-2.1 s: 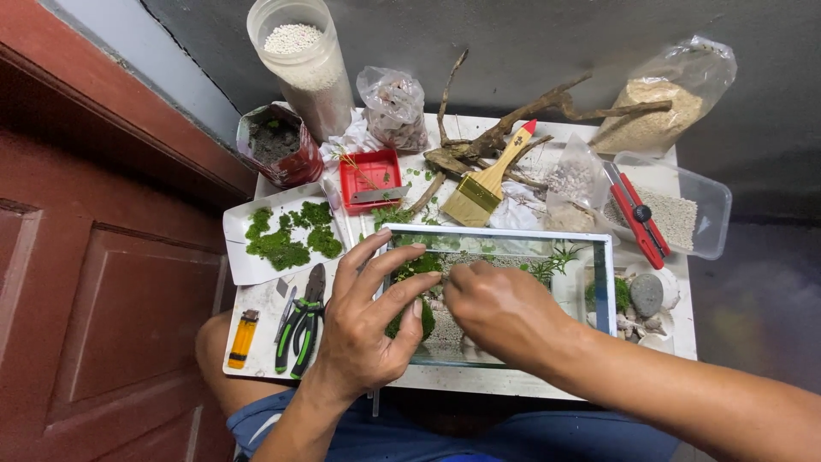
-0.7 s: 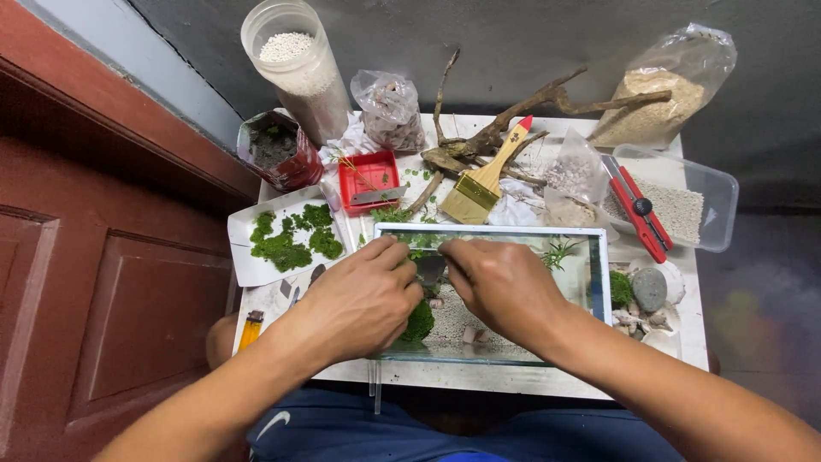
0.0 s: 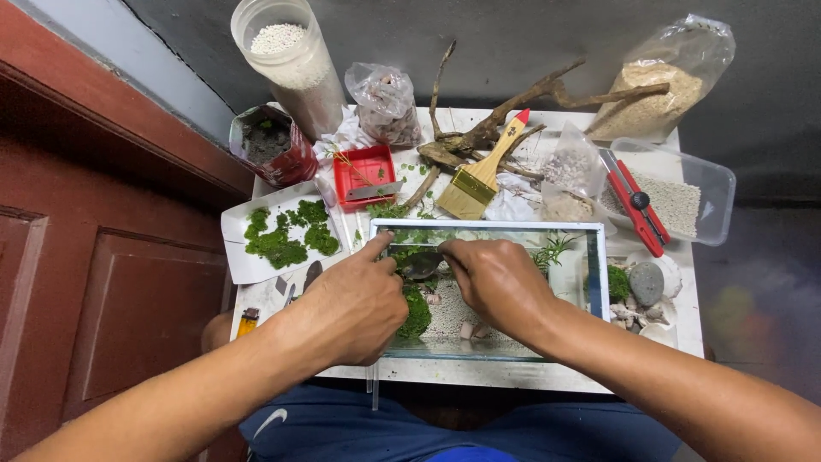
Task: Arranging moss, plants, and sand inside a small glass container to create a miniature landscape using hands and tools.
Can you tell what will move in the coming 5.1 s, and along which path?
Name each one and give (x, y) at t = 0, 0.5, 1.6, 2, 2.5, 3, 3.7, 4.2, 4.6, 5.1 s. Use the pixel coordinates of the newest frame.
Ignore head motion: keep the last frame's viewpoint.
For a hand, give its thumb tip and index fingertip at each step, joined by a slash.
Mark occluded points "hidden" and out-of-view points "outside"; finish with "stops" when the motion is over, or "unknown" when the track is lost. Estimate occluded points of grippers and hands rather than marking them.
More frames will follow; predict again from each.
metal spoon: (422, 264) (419, 267) (416, 266) (414, 265) (415, 261) (414, 265) (417, 266) (486, 297) (484, 312) (479, 312)
left hand: (388, 319)/(366, 317) (386, 325)/(364, 318) (384, 323)/(363, 315) (384, 322)/(366, 313) (384, 322)/(365, 314) (380, 319)/(362, 316) (380, 323)/(375, 310) (328, 281)/(357, 263) (341, 297)/(357, 270) (352, 297)/(367, 268)
right hand: (456, 258)/(446, 255) (453, 261)/(437, 255) (452, 263)/(438, 261) (449, 263)/(437, 261) (455, 259)/(440, 252) (452, 267)/(438, 262) (452, 262)/(441, 262) (516, 275)/(514, 281) (483, 284)/(527, 303) (402, 281)/(392, 265)

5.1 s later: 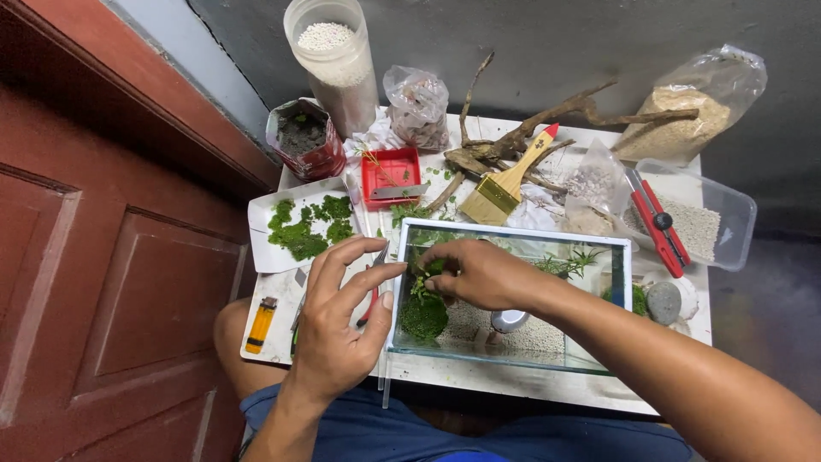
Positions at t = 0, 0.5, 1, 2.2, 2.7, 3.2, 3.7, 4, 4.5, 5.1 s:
metal spoon: (509, 318) hidden hidden hidden (511, 312) (505, 311) (482, 280) (488, 278) (447, 270) (431, 273)
left hand: (385, 294)/(402, 267) (435, 323)/(449, 284) (423, 326)/(452, 296) (434, 311)/(437, 295) (436, 330)/(424, 301) (435, 375)/(417, 306) (435, 362)/(414, 302) stops
right hand: (427, 283)/(416, 267) (443, 294)/(434, 290) (438, 300)/(421, 274) (448, 305)/(421, 271) (535, 299)/(542, 293) (536, 294)/(550, 297) (515, 303)/(526, 302) (519, 293)/(528, 301) (493, 276)/(487, 281) (469, 278)/(452, 276)

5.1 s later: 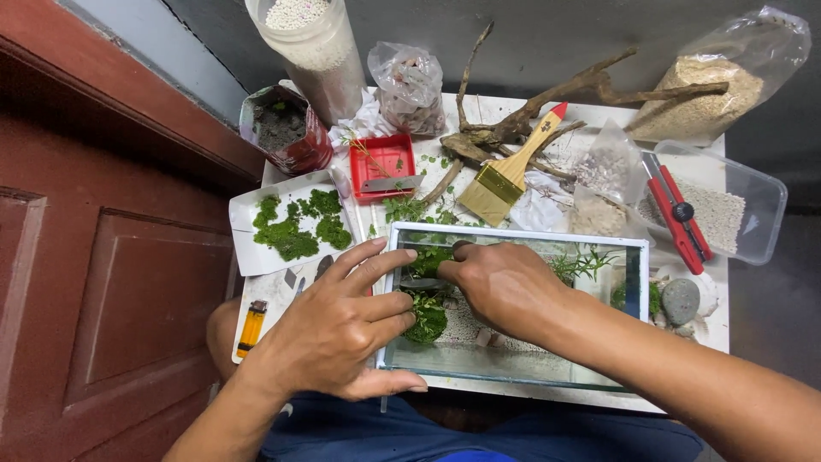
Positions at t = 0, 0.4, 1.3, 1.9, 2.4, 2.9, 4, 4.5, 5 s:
metal spoon: (425, 284) (424, 286) (428, 283) (430, 286) (450, 278) (434, 284) (467, 277) (467, 272) (445, 285)
left hand: (430, 388)/(411, 320) (431, 387)/(409, 320) (432, 378)/(407, 314) (432, 381)/(409, 314) (434, 382)/(412, 311) (438, 379)/(413, 307) (425, 367)/(435, 276) (396, 355)/(399, 260) (423, 333)/(420, 265)
right hand: (469, 280)/(450, 276) (469, 280)/(451, 276) (483, 283)/(465, 282) (481, 282)/(461, 284) (509, 277)/(493, 293) (486, 302)/(478, 298) (518, 276)/(508, 293) (514, 279)/(489, 274) (484, 305)/(469, 287)

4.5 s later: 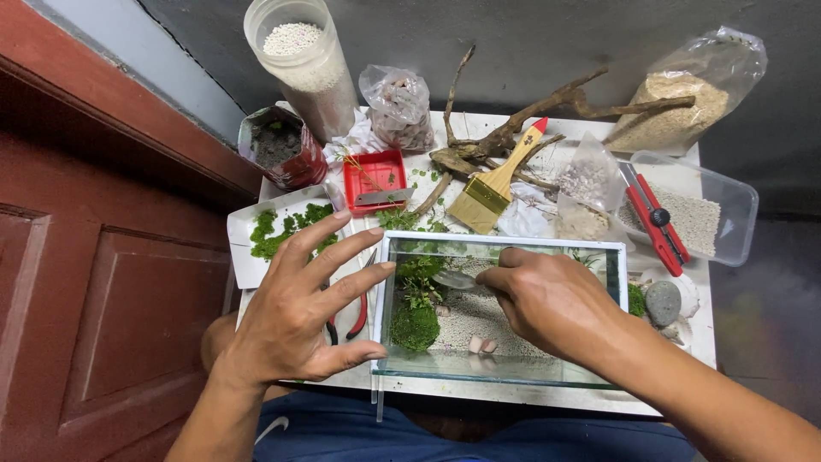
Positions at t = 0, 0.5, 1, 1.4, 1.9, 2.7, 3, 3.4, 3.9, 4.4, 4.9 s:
metal spoon: (458, 280) (436, 292) (441, 289) (427, 290) (435, 292) (442, 287) (437, 294) (451, 192) (277, 140) (279, 138) (271, 139)
left hand: (388, 356)/(390, 266) (414, 336)/(410, 270) (416, 324)/(405, 295) (421, 329)/(417, 291) (425, 329)/(385, 309) (421, 328)/(385, 313) (423, 330)/(387, 311) stops
right hand: (502, 285)/(479, 281) (474, 311)/(460, 294) (477, 325)/(470, 297) (464, 301)/(464, 302) (467, 290)/(464, 290) (463, 283)/(465, 286) (461, 291)/(460, 299) (508, 212)/(493, 198) (308, 128)/(309, 133) (318, 124)/(318, 135) (297, 121)/(296, 140)

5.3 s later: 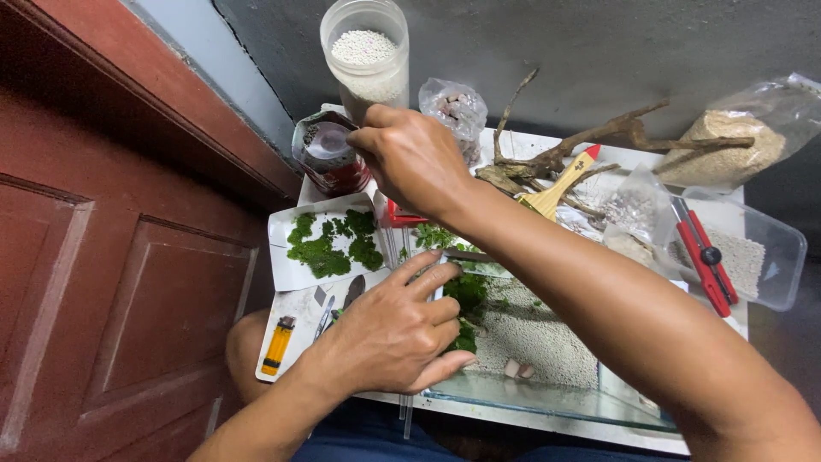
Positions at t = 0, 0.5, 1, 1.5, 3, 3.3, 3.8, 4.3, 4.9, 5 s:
metal spoon: (328, 145) (520, 264) (508, 313) (483, 308) (481, 307) (477, 310) (472, 314) (486, 315) (472, 316) (472, 317)
right hand: (357, 141)/(348, 136) (574, 296)/(559, 274) (555, 331)/(535, 319) (534, 319)/(511, 311) (502, 308)/(500, 317) (495, 306)/(495, 316) (490, 310)/(490, 318) (516, 327)/(522, 335) (509, 353)/(512, 335) (510, 366)/(511, 337)

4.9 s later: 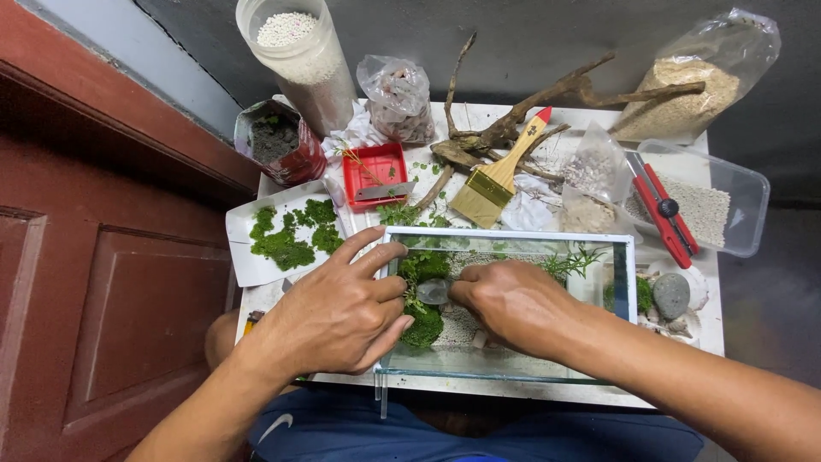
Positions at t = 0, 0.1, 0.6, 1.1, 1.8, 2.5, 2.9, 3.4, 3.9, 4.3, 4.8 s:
metal spoon: (434, 291) (434, 292) (434, 287) (430, 290) (449, 288) (503, 293) (491, 308) (469, 316) (471, 290) (498, 276) (446, 261)
left hand: (414, 321)/(384, 317) (414, 321)/(384, 317) (415, 322)/(385, 316) (414, 321)/(386, 315) (416, 324)/(393, 315) (371, 342)/(389, 307) (338, 414)/(363, 362) (351, 394)/(371, 347) (403, 326)/(409, 278) (430, 310)/(427, 284) (449, 345)/(434, 318)
right hand: (473, 324)/(473, 306) (474, 336)/(473, 308) (452, 283)/(460, 293) (444, 282)/(444, 287) (470, 286)/(472, 294) (538, 311)/(532, 302) (520, 322)/(517, 316) (499, 325)/(497, 321) (507, 301)/(506, 292) (536, 288)/(535, 279) (471, 269)/(489, 275)

